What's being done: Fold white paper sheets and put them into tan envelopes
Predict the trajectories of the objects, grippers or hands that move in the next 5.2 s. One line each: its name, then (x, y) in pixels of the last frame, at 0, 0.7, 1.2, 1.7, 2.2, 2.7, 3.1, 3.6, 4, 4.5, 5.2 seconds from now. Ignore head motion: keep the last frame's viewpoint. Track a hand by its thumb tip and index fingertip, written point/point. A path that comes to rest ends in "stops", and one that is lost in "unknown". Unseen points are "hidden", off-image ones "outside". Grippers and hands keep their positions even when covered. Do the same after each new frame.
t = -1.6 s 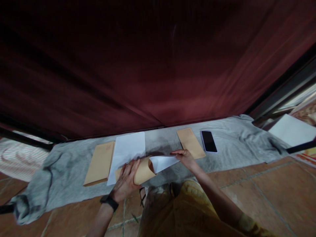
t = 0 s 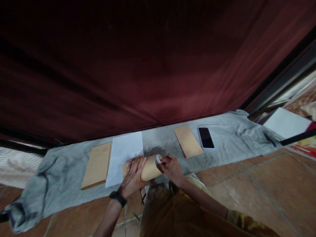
tan envelope: (143, 169) (151, 150) (157, 145) (163, 144) stops
left hand: (144, 179)/(146, 158) (146, 165)/(133, 153) (166, 160)/(163, 157) (160, 160)/(156, 152) (159, 162)/(162, 157) (158, 163)/(162, 158) (162, 165)/(162, 160) (159, 160)/(161, 160) (159, 160)/(161, 159) (170, 168)/(170, 159) (168, 168)/(167, 158)
right hand: (162, 165)/(161, 165) (165, 155)/(164, 159) (166, 157)/(166, 157) (172, 162)/(171, 164) (172, 159)/(168, 156) (171, 159)/(169, 156) (172, 162)/(169, 156) (171, 158)/(169, 157) (171, 157)/(170, 156) (171, 156)/(169, 156) (170, 167)/(167, 158)

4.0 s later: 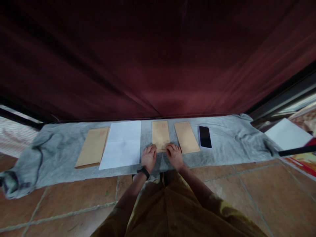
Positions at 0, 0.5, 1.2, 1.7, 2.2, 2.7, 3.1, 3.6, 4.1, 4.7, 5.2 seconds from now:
left hand: (155, 151)/(156, 150) (165, 161)/(166, 152) (162, 161)/(163, 151) (162, 161)/(159, 151) (158, 162)/(159, 151) (161, 161)/(157, 152) (164, 160)/(164, 151) (161, 160)/(157, 151) (158, 160)/(158, 152) (155, 154)/(156, 150) (156, 150)/(153, 149)
right hand: (167, 150)/(166, 150) (167, 150)/(166, 149) (165, 160)/(163, 151) (166, 159)/(166, 151) (159, 161)/(158, 152) (165, 159)/(164, 151) (167, 158)/(164, 151) (166, 159)/(165, 151) (162, 159)/(160, 152) (164, 159)/(163, 151) (163, 159)/(163, 151)

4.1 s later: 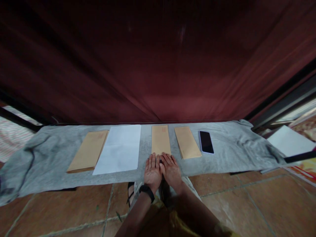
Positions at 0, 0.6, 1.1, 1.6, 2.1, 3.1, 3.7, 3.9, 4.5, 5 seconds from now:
left hand: (158, 166)/(158, 156) (155, 159)/(155, 155) (156, 154)/(153, 154) (165, 152)/(163, 152) (164, 153)/(165, 156) (160, 158)/(157, 157) (157, 158)/(154, 154) (157, 159)/(154, 156) (163, 171)/(163, 162) (164, 169)/(165, 160)
right hand: (162, 164)/(160, 157) (164, 164)/(163, 155) (163, 164)/(163, 155) (167, 158)/(165, 152) (172, 153)/(169, 156) (176, 162)/(174, 163) (168, 170)/(165, 161) (168, 170)/(166, 161) (171, 170)/(169, 160) (174, 164)/(172, 157)

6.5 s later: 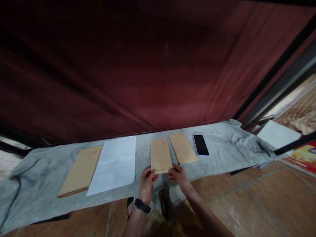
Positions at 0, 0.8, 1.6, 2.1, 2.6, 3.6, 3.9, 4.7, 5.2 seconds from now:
tan envelope: (161, 155) (160, 156) (160, 156) (160, 156) (168, 146) (165, 154) (175, 146) (184, 146) (177, 141)
left hand: (157, 170)/(154, 170) (157, 171)/(154, 173) (159, 171)/(155, 173) (160, 171)/(157, 171) (167, 166)/(167, 166) (163, 173)/(160, 169) (175, 165)/(172, 161) (184, 161)/(179, 158) (177, 162)/(174, 158)
right hand: (168, 169)/(170, 171) (164, 184)/(160, 173) (162, 180)/(158, 172) (164, 179)/(159, 172) (180, 160)/(179, 162) (175, 167)/(176, 169) (188, 160)/(187, 161) (198, 157)/(197, 157) (191, 156)/(190, 151)

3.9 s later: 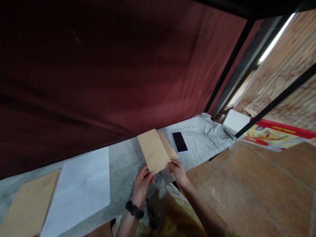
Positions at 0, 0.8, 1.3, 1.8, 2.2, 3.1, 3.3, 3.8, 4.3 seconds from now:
tan envelope: (154, 151) (163, 148) (155, 145) (147, 148) (144, 151) (142, 162) (140, 158) (132, 162) (135, 163)
left hand: (155, 171)/(152, 167) (165, 163)/(160, 161) (157, 167)/(154, 163) (146, 177)/(153, 161) (147, 178)/(153, 162) (140, 177)/(133, 172) (139, 177)/(134, 171) (133, 174)/(133, 168) (128, 181)/(126, 174)
right hand: (168, 162)/(168, 162) (178, 156)/(177, 156) (170, 157)/(169, 153) (159, 164)/(162, 162) (157, 167)/(161, 164) (154, 173)/(156, 173) (154, 168)/(153, 165) (138, 187)/(131, 180) (148, 179)/(143, 175)

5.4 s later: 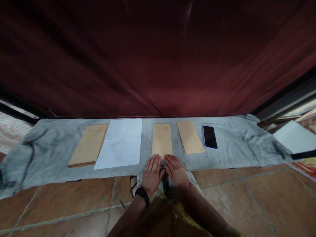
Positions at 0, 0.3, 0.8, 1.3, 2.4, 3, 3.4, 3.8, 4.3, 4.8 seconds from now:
left hand: (161, 169)/(161, 158) (159, 170)/(161, 158) (163, 170)/(161, 159) (161, 170)/(162, 158) (164, 171)/(162, 158) (160, 170)/(155, 159) (156, 157)/(152, 156) (155, 156)/(151, 156) stops
right hand: (166, 167)/(163, 158) (163, 168)/(160, 159) (168, 167)/(166, 158) (163, 168)/(161, 158) (170, 168)/(170, 157) (166, 168)/(164, 158) stops

